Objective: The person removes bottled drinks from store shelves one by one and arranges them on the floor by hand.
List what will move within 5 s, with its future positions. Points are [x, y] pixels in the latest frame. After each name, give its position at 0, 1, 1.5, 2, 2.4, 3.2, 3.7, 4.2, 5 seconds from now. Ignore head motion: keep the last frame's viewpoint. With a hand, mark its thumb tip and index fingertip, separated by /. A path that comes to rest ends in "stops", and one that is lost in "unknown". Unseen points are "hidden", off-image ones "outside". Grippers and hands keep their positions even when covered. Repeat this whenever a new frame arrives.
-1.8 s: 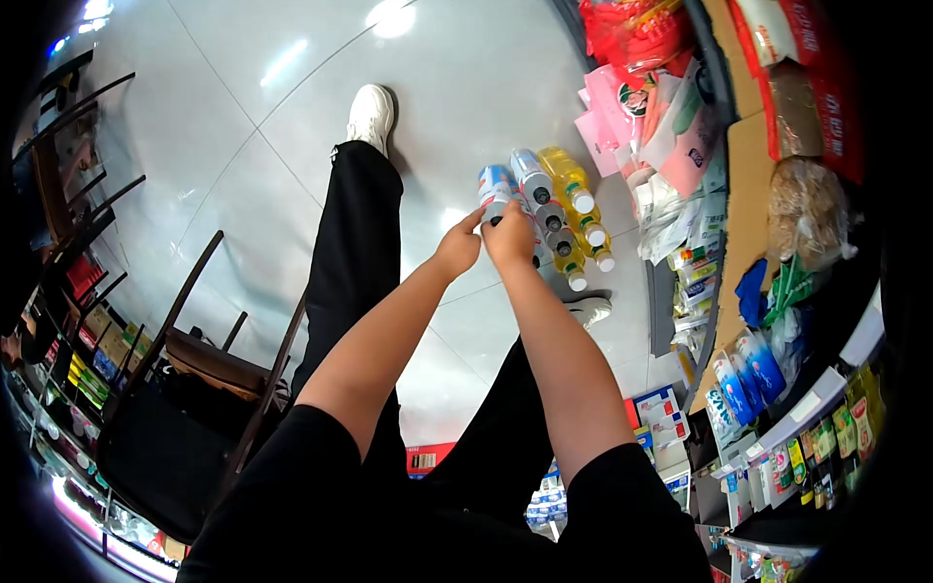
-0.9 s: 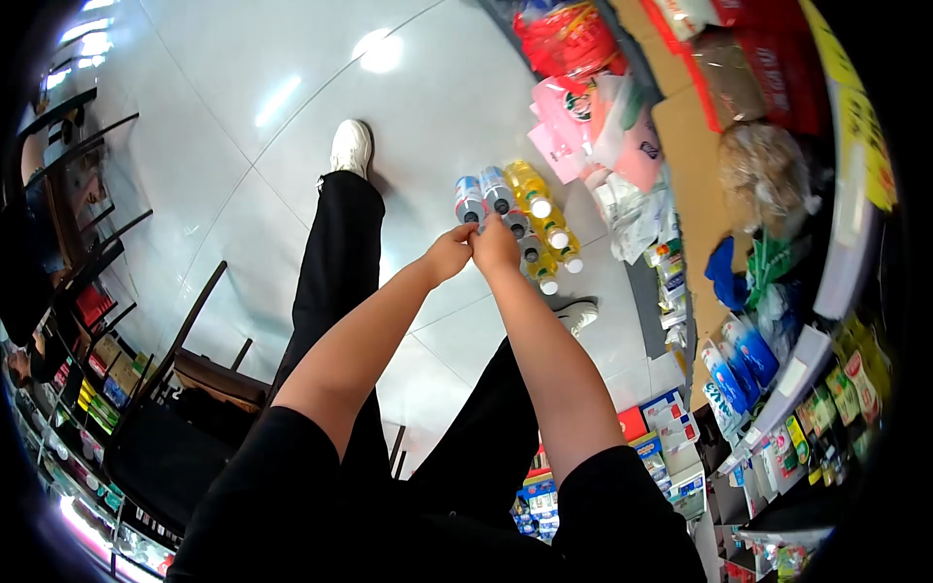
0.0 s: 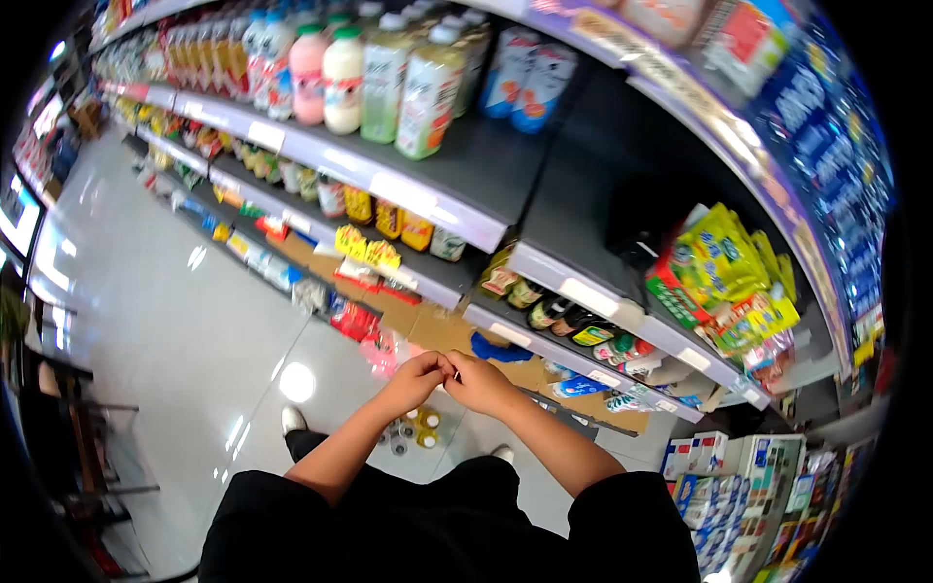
grey drink bottle with black cap and blue label: [542, 87] [542, 87] [542, 87] [542, 87] [540, 82] [552, 121] [449, 310] [416, 395] [425, 395]
left hand: [441, 377]/[450, 374] [482, 332]/[487, 331] [469, 256]/[479, 231] [504, 135]/[506, 103] [522, 131]/[519, 94] [553, 146]/[536, 102] [420, 361]/[405, 294] [410, 409]/[403, 376] [426, 404]/[419, 397]
right hand: [447, 381]/[448, 369] [481, 354]/[483, 313] [502, 292]/[513, 234] [551, 98]/[571, 52] [545, 64]/[569, 29] [525, 125]/[535, 103] [408, 328]/[419, 284] [404, 401]/[408, 386] [424, 398]/[432, 393]

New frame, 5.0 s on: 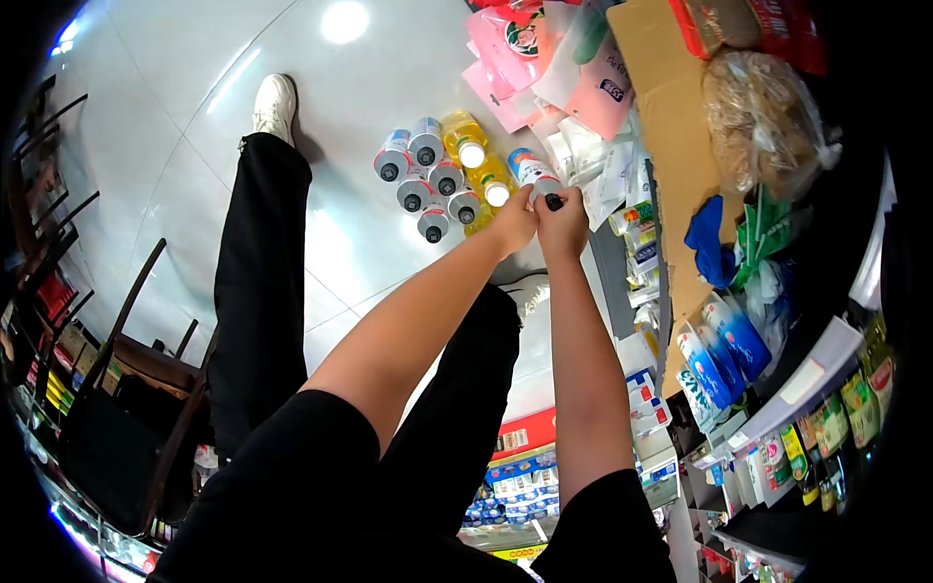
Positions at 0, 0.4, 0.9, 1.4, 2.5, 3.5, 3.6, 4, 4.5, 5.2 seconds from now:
left hand: [538, 214]/[530, 182] [532, 216]/[540, 186] [552, 227]/[555, 217] [762, 552]/[771, 533] unknown
right hand: [539, 196]/[558, 195] [533, 188]/[544, 183] [533, 219]/[535, 211] [745, 526]/[761, 510] unknown

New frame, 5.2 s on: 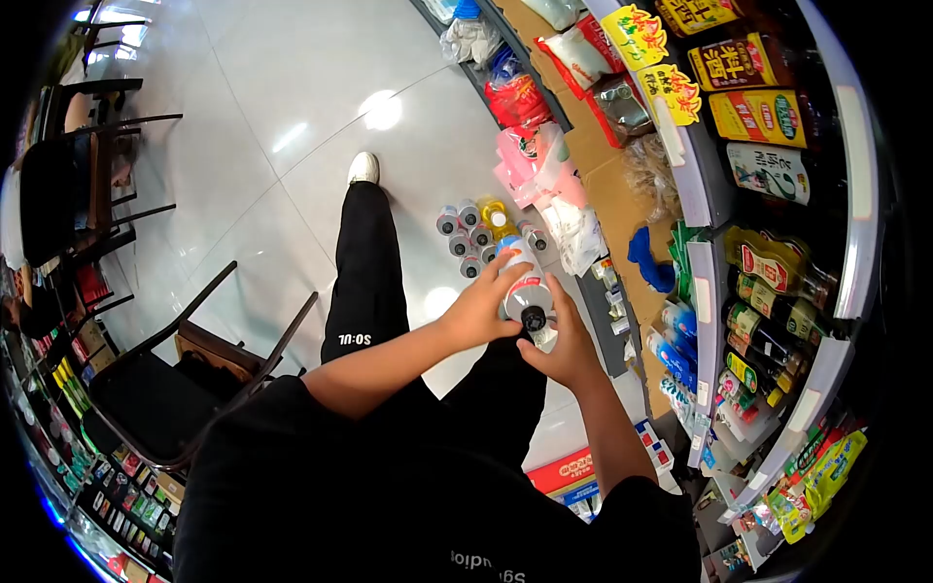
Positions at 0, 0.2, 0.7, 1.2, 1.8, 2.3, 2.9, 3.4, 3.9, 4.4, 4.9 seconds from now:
grey drink bottle with black cap and blue label: [523, 287] [506, 264] [469, 198] [469, 189] [470, 188] [476, 195] stops
left hand: [517, 326]/[528, 266] [502, 301]/[510, 248] [467, 222]/[467, 187] [412, 233]/[413, 221] [427, 218]/[427, 212] [447, 219]/[446, 210] [341, 219]/[350, 208] [223, 345]/[231, 343] [193, 276]/[202, 274] [167, 197]/[175, 198] [164, 208]/[172, 208]
right hand: [525, 340]/[552, 278] [502, 300]/[519, 267] [469, 214]/[479, 198] [468, 196]/[479, 185] [469, 196]/[481, 187] [489, 209]/[496, 211] [575, 340]/[580, 340] [439, 437]/[443, 429] [433, 417]/[436, 409] [351, 400]/[355, 393] [353, 398]/[356, 390]

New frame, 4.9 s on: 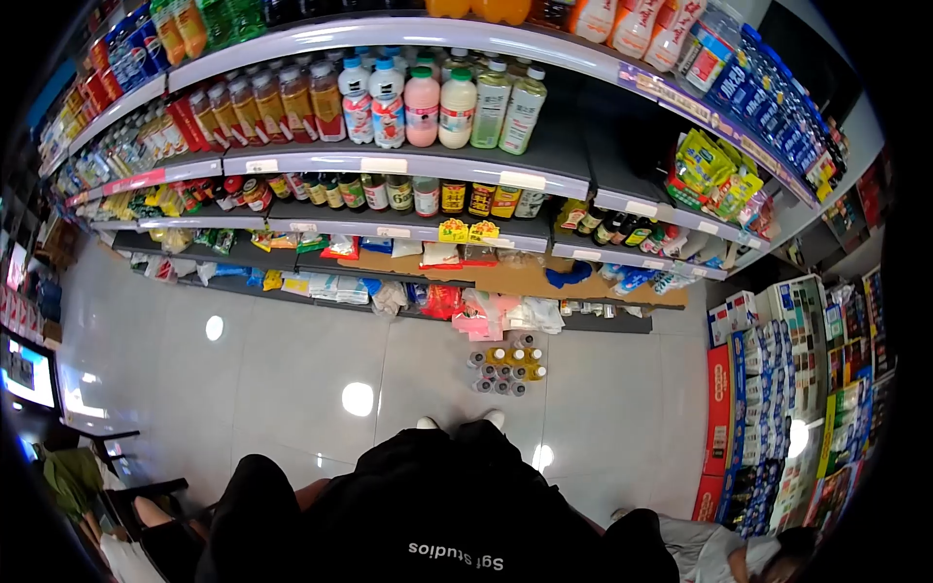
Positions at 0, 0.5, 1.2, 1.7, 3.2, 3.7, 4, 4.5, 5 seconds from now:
left hand: [350, 486]/[353, 486] [373, 445]/[375, 454] [463, 415]/[452, 425] [476, 403]/[463, 413] [469, 409]/[461, 424] [468, 414]/[461, 429] stops
right hand: [538, 467]/[535, 466] [548, 456]/[545, 455] [575, 438]/[571, 437] [595, 421]/[586, 417] [598, 463]/[597, 459] [596, 462]/[594, 457] [592, 459]/[591, 454] [593, 465]/[593, 458] [601, 479]/[601, 470]

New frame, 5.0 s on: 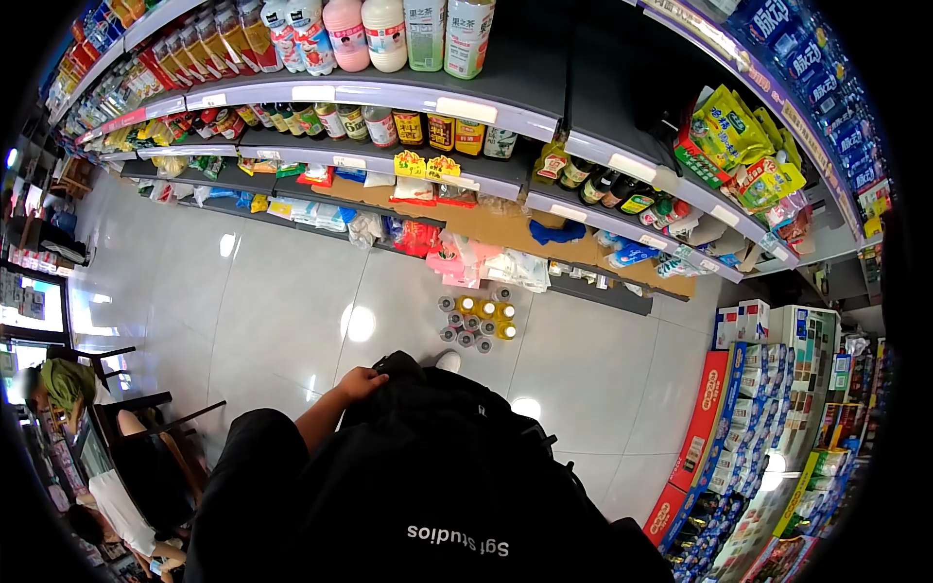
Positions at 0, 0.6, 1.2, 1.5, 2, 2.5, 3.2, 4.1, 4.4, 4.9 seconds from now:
left hand: [387, 376]/[376, 388] [366, 268]/[367, 265] [379, 177]/[382, 172] [375, 201]/[380, 194] [389, 210]/[392, 201] [336, 189]/[336, 185] [304, 162]/[304, 158] [430, 114]/[431, 80] [451, 80]/[442, 32] [465, 72]/[438, 25]
right hand: [531, 474]/[537, 462] [540, 248]/[543, 235] [494, 143]/[493, 125] [498, 174]/[495, 159] [510, 190]/[505, 174] [455, 139]/[461, 112] [426, 95]/[439, 51] [468, 48]/[507, 1] [453, 8]/outside [458, 26]/outside

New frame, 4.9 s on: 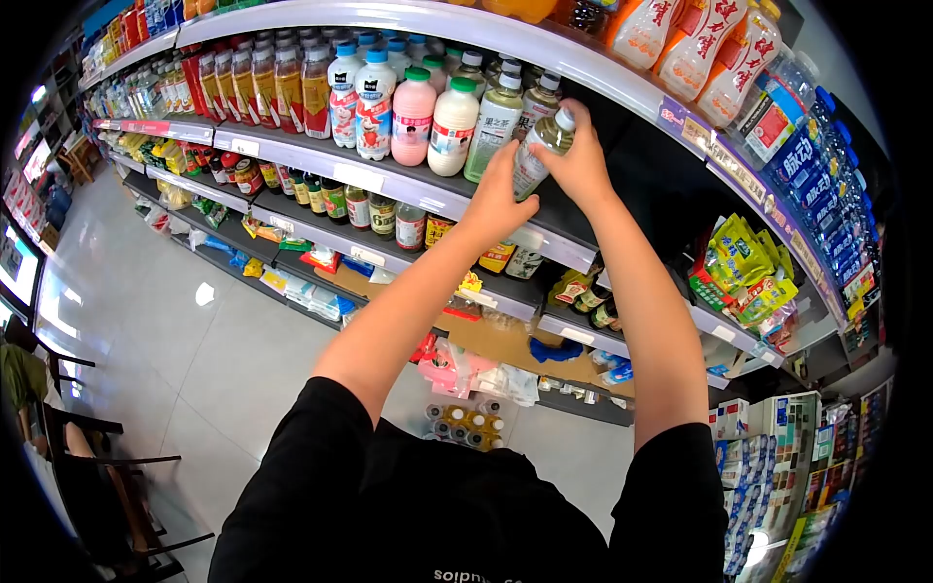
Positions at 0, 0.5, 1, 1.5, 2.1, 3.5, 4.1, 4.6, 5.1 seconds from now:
fruit tea bottle with white cap and orange-marked label: [541, 153] [548, 193] [503, 343] [419, 400] [403, 401] [418, 403] stops
left hand: [533, 197]/[515, 142] [548, 208]/[533, 164] [502, 360]/[476, 316] [417, 406]/[401, 381] [402, 414]/[399, 399] [420, 400]/[420, 397] [470, 319]/[474, 312] [562, 151]/[558, 123] [568, 110]/[543, 84]
right hand: [536, 148]/[562, 104] [538, 214]/[558, 177] [489, 358]/[493, 323] [412, 396]/[417, 384] [402, 405]/[406, 396] [420, 399]/[423, 398] [485, 332]/[486, 326] [578, 154]/[574, 152] [576, 100]/[553, 100]

